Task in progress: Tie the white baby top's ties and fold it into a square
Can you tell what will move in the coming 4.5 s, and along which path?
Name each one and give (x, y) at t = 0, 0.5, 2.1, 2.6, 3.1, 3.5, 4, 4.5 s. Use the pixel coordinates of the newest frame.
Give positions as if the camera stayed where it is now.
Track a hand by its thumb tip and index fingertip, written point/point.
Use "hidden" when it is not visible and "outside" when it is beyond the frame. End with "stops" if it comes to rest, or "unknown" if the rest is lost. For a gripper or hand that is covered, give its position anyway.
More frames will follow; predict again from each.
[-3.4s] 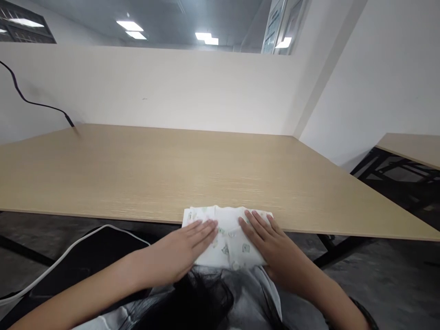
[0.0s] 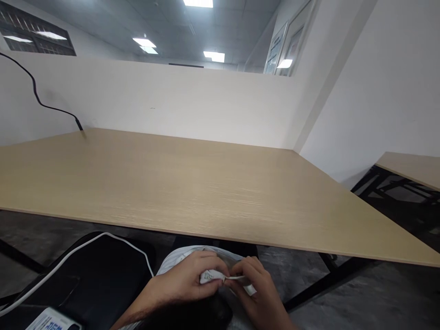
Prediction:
white patterned baby top: (216, 279) (216, 276) (217, 279) (220, 281) (222, 291) (221, 298) (232, 298) (234, 294)
left hand: (226, 288)/(231, 283) (225, 279)/(226, 280) (227, 290)/(231, 276) (191, 276)/(208, 253) (198, 273)/(198, 275) (197, 284)/(201, 280) (207, 287)/(209, 276) (185, 258)/(189, 255)

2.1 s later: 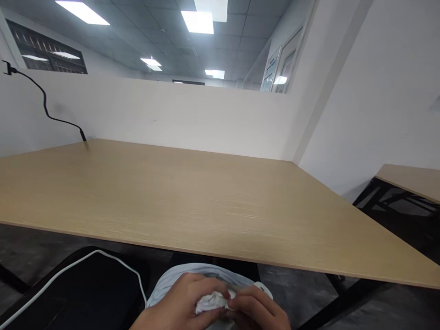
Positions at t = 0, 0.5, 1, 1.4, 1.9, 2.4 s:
white patterned baby top: (214, 303) (218, 307) (221, 318) (220, 327) (231, 328) (233, 323)
left hand: (225, 317)/(230, 300) (187, 300)/(206, 273) (195, 296)/(195, 298) (193, 309)/(198, 305) (204, 314)/(207, 300) (181, 280)/(185, 276)

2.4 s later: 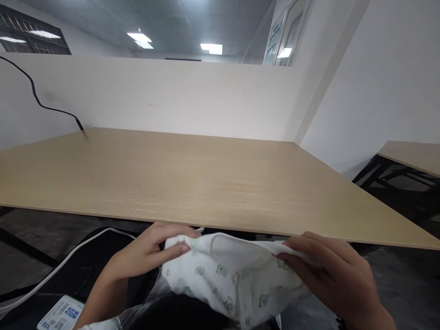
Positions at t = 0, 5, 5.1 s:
white patterned baby top: (234, 275) (225, 181) (225, 181)
left hand: (188, 245)/(191, 243) (201, 195)/(205, 190) (204, 190)/(202, 191)

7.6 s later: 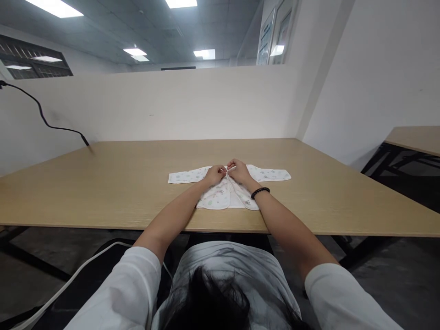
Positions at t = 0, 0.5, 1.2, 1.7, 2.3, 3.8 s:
left hand: (224, 175)/(226, 174) (224, 176)/(226, 175) (226, 176)/(226, 174) (226, 177)/(227, 175) (225, 177)/(228, 175) (226, 184)/(227, 184)
right hand: (230, 174)/(228, 168) (230, 174)/(229, 170) (228, 175)/(228, 171) (231, 177)/(228, 172) (230, 175)/(230, 170) (235, 185)/(239, 183)

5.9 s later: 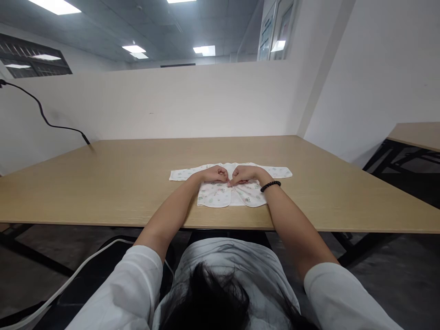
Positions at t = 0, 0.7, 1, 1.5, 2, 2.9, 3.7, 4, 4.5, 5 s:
left hand: (229, 184)/(226, 183) (233, 194)/(232, 191) (233, 194)/(230, 192) (233, 194)/(229, 191) (232, 191)/(230, 191) (229, 192)/(229, 191) (231, 185)/(227, 185) (231, 185)/(224, 184) (219, 170)/(216, 165) (204, 167)/(202, 164)
right hand: (230, 190)/(240, 182) (235, 190)/(240, 187) (235, 191)/(237, 190) (234, 193)/(237, 189) (235, 193)/(237, 190) (234, 190)/(239, 186) (236, 202)/(246, 195) (232, 190)/(245, 187) (235, 201)/(237, 200) (255, 165)/(258, 163)

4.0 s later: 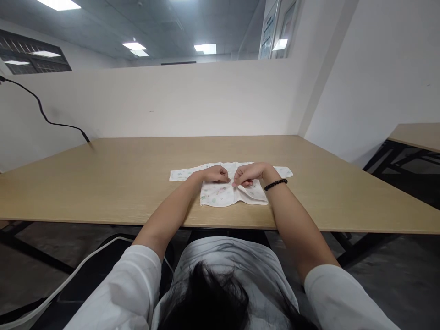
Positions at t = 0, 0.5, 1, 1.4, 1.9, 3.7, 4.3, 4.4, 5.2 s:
white patterned baby top: (232, 184) (231, 184) (231, 183) (232, 184) (232, 185) (229, 176) stops
left hand: (231, 184)/(224, 183) (219, 169)/(217, 164) (204, 166)/(202, 163) (197, 172)/(197, 170) (185, 171)/(189, 173) (191, 176)/(195, 176) (191, 175)/(188, 178) (188, 176)/(182, 178) (218, 155)/(221, 156)
right hand: (232, 189)/(245, 186) (235, 200)/(237, 200) (255, 165)/(258, 162) (260, 165)/(260, 165) (265, 170)/(261, 170) unknown

